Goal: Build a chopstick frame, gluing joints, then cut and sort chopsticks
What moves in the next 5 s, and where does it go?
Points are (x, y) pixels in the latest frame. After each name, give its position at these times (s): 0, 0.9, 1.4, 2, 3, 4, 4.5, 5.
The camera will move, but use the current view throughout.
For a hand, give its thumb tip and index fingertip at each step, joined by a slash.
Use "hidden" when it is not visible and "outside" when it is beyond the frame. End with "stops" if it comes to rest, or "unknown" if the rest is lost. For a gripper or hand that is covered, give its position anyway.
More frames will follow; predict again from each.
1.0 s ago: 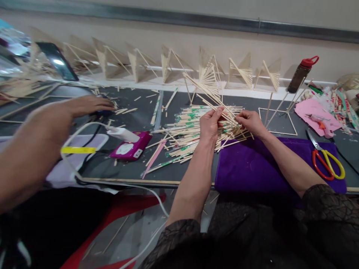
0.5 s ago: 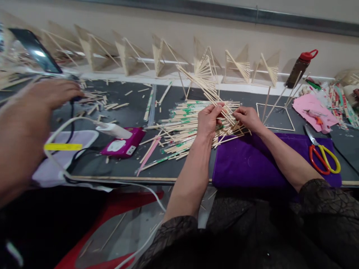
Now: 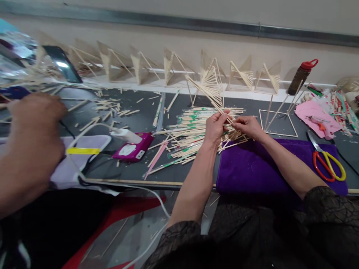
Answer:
bare wooden chopstick: (225, 117) (227, 116) (228, 117) (223, 114) (228, 114) (245, 96) hidden hidden
left hand: (230, 113)/(230, 112) (232, 115)/(232, 115) (234, 117)/(233, 115) (221, 106)/(221, 107) (227, 105)/(221, 105) (241, 95)/(241, 97) unknown
right hand: (232, 124)/(235, 129) (231, 124)/(236, 128) (236, 126)/(238, 131) (236, 126)/(237, 129) (234, 127)/(234, 129) (225, 159)/(226, 157) (230, 159)/(230, 158) (233, 158)/(231, 159)

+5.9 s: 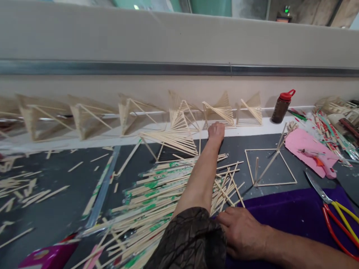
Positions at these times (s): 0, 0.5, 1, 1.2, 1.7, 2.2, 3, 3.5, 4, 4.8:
bare wooden chopstick: hidden hidden (226, 129) (227, 128) (226, 133) (198, 159) outside hidden (196, 196) (218, 178)
bare wooden chopstick: hidden hidden hidden hidden hidden hidden hidden hidden (220, 187) (221, 176)
left hand: (219, 127)/(220, 128) (218, 126)/(220, 127) (219, 127)/(220, 128) (221, 128)/(221, 127) (227, 125)/(223, 125) (215, 170)/(206, 169) outside unknown
right hand: (217, 248)/(219, 238) (216, 248)/(217, 236) (217, 245)/(217, 236) (217, 243)/(217, 235) (217, 237)/(215, 231) (221, 228)/(218, 224) (213, 263)/(202, 260) (254, 196)/(246, 186) (221, 200)/(227, 194) (225, 200)/(224, 200)

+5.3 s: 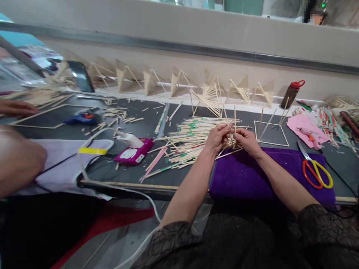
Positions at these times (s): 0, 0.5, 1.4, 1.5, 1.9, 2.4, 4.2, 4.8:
bare wooden chopstick: (227, 120) (229, 125) (222, 126) (223, 126) (227, 122) hidden hidden hidden
bare wooden chopstick: (235, 121) (232, 132) (231, 128) (230, 127) (230, 126) (241, 120) hidden hidden
left hand: (234, 127)/(231, 127) (235, 128)/(233, 129) (228, 126)/(226, 128) (228, 126)/(226, 128) (234, 130)/(232, 130) (232, 141)/(232, 141) (235, 106)/(234, 107) (236, 105)/(236, 106)
right hand: (232, 134)/(231, 134) (230, 136)/(234, 140) (230, 143)/(228, 138) (230, 144)/(228, 139) (230, 140)/(232, 141) (239, 130)/(239, 132) (218, 156)/(219, 153) (217, 158)/(219, 155)

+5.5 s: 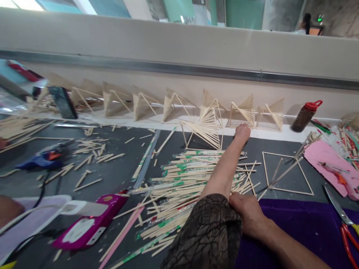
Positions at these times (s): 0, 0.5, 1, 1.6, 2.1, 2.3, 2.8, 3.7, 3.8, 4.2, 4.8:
bare wooden chopstick: hidden hidden hidden hidden hidden (194, 170) (212, 173) (234, 175) (233, 174) (223, 161) (207, 165)
pile of wrapped and bare chopsticks: (188, 183) (188, 183) (188, 183) (188, 183) (188, 183) (188, 183) (200, 175) (202, 175) (201, 174) (197, 179) (199, 182)
right hand: (226, 212)/(226, 212) (224, 213)/(224, 209) (224, 211)/(225, 208) (225, 209)/(225, 205) (227, 205)/(226, 203) (229, 206)/(228, 205) (236, 154)/(234, 148) (232, 157)/(239, 158) (232, 157)/(239, 158) (234, 162)/(230, 162) (234, 166)/(229, 160)

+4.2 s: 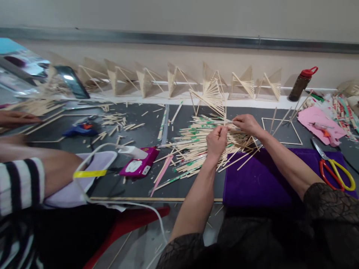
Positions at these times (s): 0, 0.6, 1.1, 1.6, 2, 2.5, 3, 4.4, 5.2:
bare wooden chopstick: (225, 120) (214, 120) (213, 121) (210, 119) (206, 128) (206, 121) (197, 124) (200, 131) (195, 130)
pile of wrapped and bare chopsticks: (205, 142) (207, 145) (208, 142) (208, 144) (217, 142) (213, 142) (216, 137) (219, 137) (221, 134)
left hand: (226, 127)/(230, 131) (218, 123)/(222, 128) (216, 122)/(220, 127) (213, 120)/(218, 126) (207, 119)/(212, 125) (210, 120)/(216, 126) (198, 123)/(208, 126) (198, 119)/(206, 125) (191, 119)/(200, 125)
right hand: (234, 123)/(232, 124) (235, 125)/(230, 122) (237, 133)/(238, 133) (229, 135)/(228, 134) (218, 163)/(218, 151) (222, 145)/(221, 144) (233, 130)/(230, 128) (236, 125)/(232, 119) (217, 143)/(214, 143)

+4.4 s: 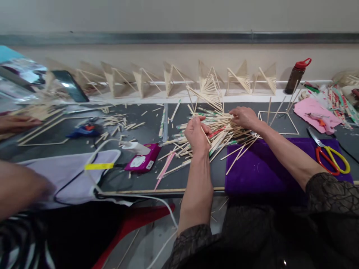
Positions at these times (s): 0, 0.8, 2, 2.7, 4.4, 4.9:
bare wooden chopstick: (199, 125) (194, 124) (195, 124) (186, 126) (226, 132) (236, 125)
bare wooden chopstick: hidden hidden hidden hidden (229, 122) (239, 126)
pile of wrapped and bare chopsticks: (218, 132) (219, 128) (222, 133) (215, 132) (205, 133) (205, 133)
left hand: (196, 113)/(204, 119) (189, 113)/(199, 119) (188, 114)/(199, 120) (176, 114)/(189, 120) (232, 123)/(232, 126) (236, 124)/(236, 126)
right hand: (233, 119)/(229, 114) (216, 137)/(214, 137) (243, 156)/(238, 153) (236, 134)/(234, 134) (237, 134)/(229, 133) (238, 131)/(242, 135)

